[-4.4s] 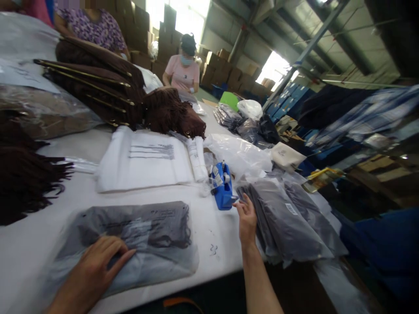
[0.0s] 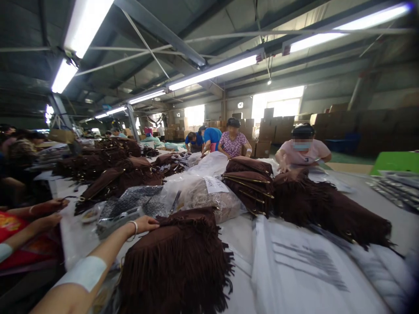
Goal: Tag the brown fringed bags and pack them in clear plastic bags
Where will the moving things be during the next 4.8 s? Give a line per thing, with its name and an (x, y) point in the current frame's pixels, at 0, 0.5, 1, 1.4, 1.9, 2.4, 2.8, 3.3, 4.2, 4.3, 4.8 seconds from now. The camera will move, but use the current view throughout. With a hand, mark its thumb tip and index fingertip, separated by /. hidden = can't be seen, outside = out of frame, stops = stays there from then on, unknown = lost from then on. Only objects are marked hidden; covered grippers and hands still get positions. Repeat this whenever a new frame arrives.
brown fringed bag: (180, 240) (183, 231) (260, 282) outside outside outside outside outside outside outside outside
left hand: (162, 224)/(158, 225) (167, 206)/(171, 205) outside/(250, 299) outside outside outside outside outside outside outside outside

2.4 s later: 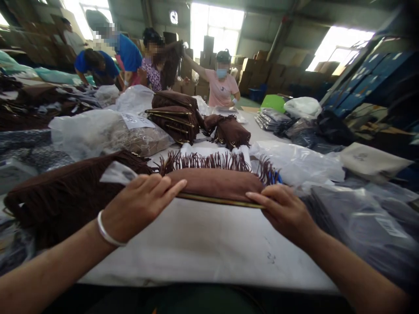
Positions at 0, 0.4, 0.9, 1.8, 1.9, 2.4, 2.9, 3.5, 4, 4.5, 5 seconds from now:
brown fringed bag: (213, 183) (211, 232) (209, 234) (207, 235) (208, 236) (212, 237) (213, 239) (215, 234) (211, 231) stops
left hand: (164, 198)/(186, 188) (174, 270)/(188, 255) (174, 225)/(173, 218) (170, 216)/(163, 219) (170, 217)/(163, 219) (134, 262)/(137, 254) (154, 285)/(157, 273) (196, 277)/(196, 275) (157, 251)/(162, 255) (173, 245)/(181, 242) (158, 213)/(174, 209)
right hand: (261, 207)/(248, 199) (241, 266)/(227, 254) (196, 248)/(189, 231) (184, 251)/(183, 250) (184, 257)/(182, 255) (172, 269)/(170, 266) (190, 249)/(188, 250) (200, 236)/(201, 234) (197, 274)/(190, 243) (206, 249)/(192, 237) (208, 255)/(192, 244)

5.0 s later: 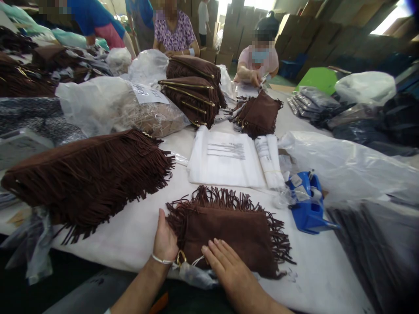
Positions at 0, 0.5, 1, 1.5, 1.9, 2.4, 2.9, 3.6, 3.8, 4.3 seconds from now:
brown fringed bag: (226, 237) (240, 236) (239, 233) (247, 237) (240, 235) (234, 231) (237, 226) (235, 242) (233, 245) (244, 250)
left hand: (168, 208)/(186, 203) (216, 244)/(228, 230) (248, 258)/(271, 254) (249, 271)/(283, 274) (210, 219)/(212, 211) (207, 189)/(208, 200) (232, 209)/(237, 207) (208, 248)/(216, 247) (178, 223)/(184, 217) (197, 244)/(192, 248)
right hand: (223, 267)/(205, 251) (229, 306)/(215, 272) (295, 292)/(279, 284) unknown

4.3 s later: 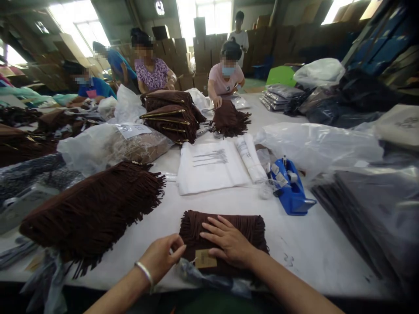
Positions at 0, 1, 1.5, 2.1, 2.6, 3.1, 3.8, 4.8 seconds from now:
clear printed plastic bag: hidden (208, 162) (208, 162) (205, 161) (205, 160) (218, 168) (216, 188) (218, 221)
left hand: (185, 249)/(182, 254) (203, 185)/(207, 187) (204, 173)/(200, 178) (202, 170)/(202, 172) (204, 174)/(207, 171) (190, 190)/(192, 185) (182, 213)/(186, 214) (182, 248)/(178, 267)

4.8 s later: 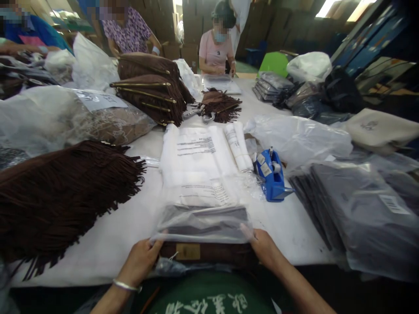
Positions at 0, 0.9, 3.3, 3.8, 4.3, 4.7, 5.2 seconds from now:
brown fringed bag: (204, 235) (201, 256) hidden hidden (208, 216) stops
clear printed plastic bag: (204, 209) (201, 233) hidden hidden (208, 215) (208, 215) (208, 220)
small translucent packet: hidden hidden hidden (349, 148) (251, 217) (228, 245) (224, 310)
left hand: (165, 238)/(161, 256) (126, 281)/(134, 260) unknown
right hand: (242, 231)/(240, 242) (271, 260)/(259, 245) unknown

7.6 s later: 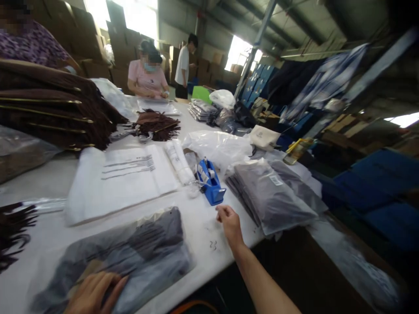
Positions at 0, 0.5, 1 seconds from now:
right hand: (218, 209)/(215, 211) (228, 195)/(225, 197) (228, 198)/(234, 188)

